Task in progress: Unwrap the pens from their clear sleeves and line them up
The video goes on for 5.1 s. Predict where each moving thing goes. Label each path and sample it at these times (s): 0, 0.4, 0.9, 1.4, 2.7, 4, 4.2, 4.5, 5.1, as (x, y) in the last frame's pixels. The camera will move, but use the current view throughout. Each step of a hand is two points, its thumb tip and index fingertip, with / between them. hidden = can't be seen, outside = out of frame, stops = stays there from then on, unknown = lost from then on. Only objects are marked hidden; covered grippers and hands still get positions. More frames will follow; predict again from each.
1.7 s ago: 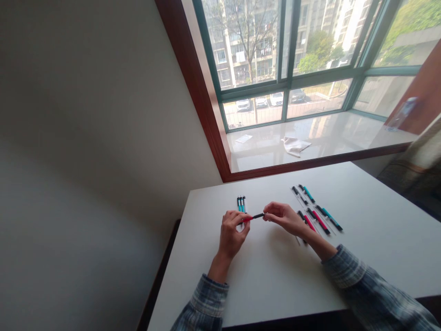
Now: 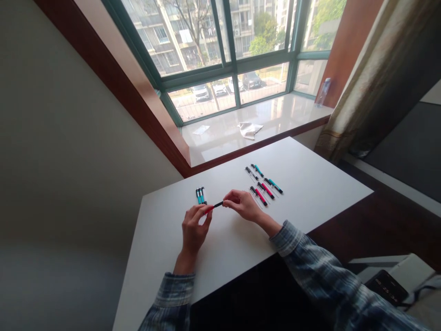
red pen with black grip: (210, 208) (211, 208) (212, 206) (211, 208) (203, 215) stops
left hand: (211, 211)/(213, 208) (213, 212)/(214, 208) (214, 210)/(215, 206) (213, 210)/(214, 207) (204, 216)/(205, 214) stops
right hand: (223, 203)/(224, 203) (222, 203)/(224, 203) (222, 204)/(220, 200) (221, 205)/(219, 202) (212, 205)/(218, 213) (209, 213)/(211, 213) (209, 214)/(210, 212) (209, 214)/(210, 210) (209, 213)/(214, 215)

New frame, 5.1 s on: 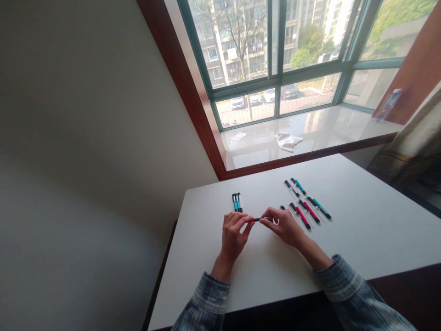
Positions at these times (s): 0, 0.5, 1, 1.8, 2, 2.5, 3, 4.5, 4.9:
red pen with black grip: (251, 221) (247, 218) (248, 211) (245, 207) (243, 206) stops
left hand: (253, 222)/(254, 220) (248, 220)/(249, 218) (237, 217)/(238, 209) (233, 216)/(235, 213) (232, 217)/(234, 213) (231, 218)/(234, 214) (231, 218)/(235, 215) stops
right hand: (261, 220)/(264, 222) (261, 221)/(259, 220) (258, 225)/(255, 226) (247, 223)/(244, 225) (246, 222)/(243, 224) (243, 224)/(241, 227) (244, 222)/(239, 225) (286, 216)/(280, 216) (286, 221)/(276, 221)

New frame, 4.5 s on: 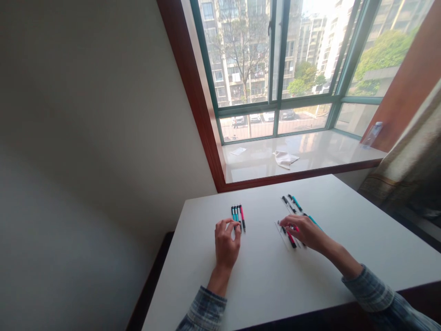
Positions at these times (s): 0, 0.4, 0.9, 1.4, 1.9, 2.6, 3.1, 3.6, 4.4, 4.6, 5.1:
black pen grip section: (283, 229) (283, 229) (283, 229) (282, 225) (265, 226) (270, 214) (270, 213) (268, 213) (272, 211) stops
left hand: (237, 226)/(241, 225) (238, 226)/(241, 225) (238, 226)/(241, 225) (237, 227)/(241, 225) (259, 227)/(257, 221) (269, 216)/(266, 214) (269, 215)/(266, 210) (267, 217)/(267, 210) (270, 215)/(269, 211) stops
right hand: (286, 228)/(281, 228) (286, 233)/(277, 233) (291, 231)/(278, 220) (287, 232)/(275, 218) (269, 231)/(258, 218) (273, 218)/(266, 206) (280, 211)/(278, 210) (280, 217)/(279, 217) (278, 212)/(275, 210) (278, 212)/(275, 210) (277, 210)/(277, 215)

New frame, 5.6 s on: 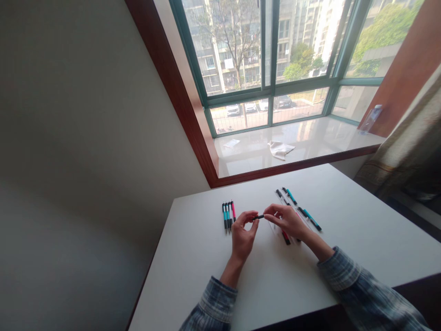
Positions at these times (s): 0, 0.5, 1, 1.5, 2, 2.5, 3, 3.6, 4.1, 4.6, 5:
black pen grip section: (260, 217) (260, 217) (261, 217) (261, 215) (256, 217) (254, 221) (257, 221) (253, 221) (255, 224) (255, 226) (256, 228)
red pen barrel: (285, 235) (285, 235) (285, 235) (285, 235) (285, 235) (287, 238) (264, 245) (261, 238) (261, 239) (258, 239) (258, 240)
left hand: (259, 219)/(258, 214) (259, 219)/(259, 214) (260, 219)/(259, 213) (263, 220)/(260, 212) (259, 220)/(257, 214) (261, 229)/(255, 219) (262, 231)/(261, 224) (261, 231)/(259, 223) (263, 232)/(262, 226) stops
right hand: (265, 216)/(265, 218) (265, 217)/(265, 217) (265, 217)/(270, 224) (260, 226)/(269, 233) (286, 243)/(274, 213) (291, 250)/(272, 219) (270, 256)/(258, 225) (279, 242)/(275, 225) (281, 237)/(279, 237) (273, 224)/(268, 223) (263, 229)/(256, 222)

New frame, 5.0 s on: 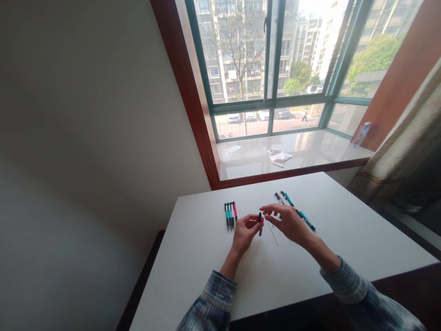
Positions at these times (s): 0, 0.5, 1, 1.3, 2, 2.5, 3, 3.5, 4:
black pen grip section: (260, 217) (259, 218) (251, 213) (255, 215) (258, 217) (255, 216) (261, 215) (266, 211) (266, 210)
red pen barrel: (261, 226) (260, 225) (258, 222) (259, 225) (260, 226) (259, 221) (265, 228) (271, 221) (273, 219)
thin pen refill: (274, 234) (274, 234) (268, 235) (270, 218) (262, 209) (258, 213) (263, 212) (267, 212) (266, 210)
left hand: (265, 222)/(264, 219) (265, 223)/(263, 219) (258, 217)/(255, 213) (261, 219)/(258, 215) (265, 223)/(262, 218) (261, 220)/(258, 217) (268, 222)/(265, 219) (272, 219)/(270, 217) (274, 217)/(271, 215)
right hand: (266, 217)/(260, 211) (273, 219)/(275, 222) (275, 234)/(276, 239) (276, 222)/(273, 219) (262, 213)/(260, 209) (275, 224)/(271, 227) (271, 195)/(271, 196) (274, 190)/(271, 190) (274, 193)/(274, 193)

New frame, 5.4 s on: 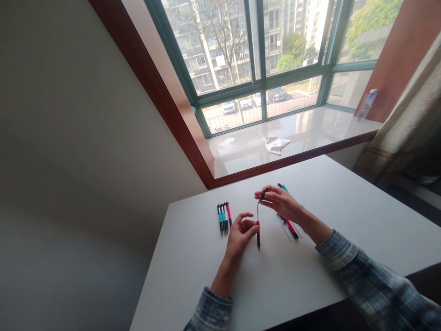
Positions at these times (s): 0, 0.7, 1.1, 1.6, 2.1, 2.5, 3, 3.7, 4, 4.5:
black pen grip section: (263, 195) (264, 192) (264, 196) (263, 197) (258, 208) (257, 212) (258, 214) stops
right hand: (265, 195)/(262, 194) (269, 187)/(265, 186) (267, 189)/(264, 186) (266, 191)/(263, 187) (262, 201)/(258, 195) (261, 205)/(256, 198) (259, 206)/(256, 202) (256, 211)/(269, 213) stops

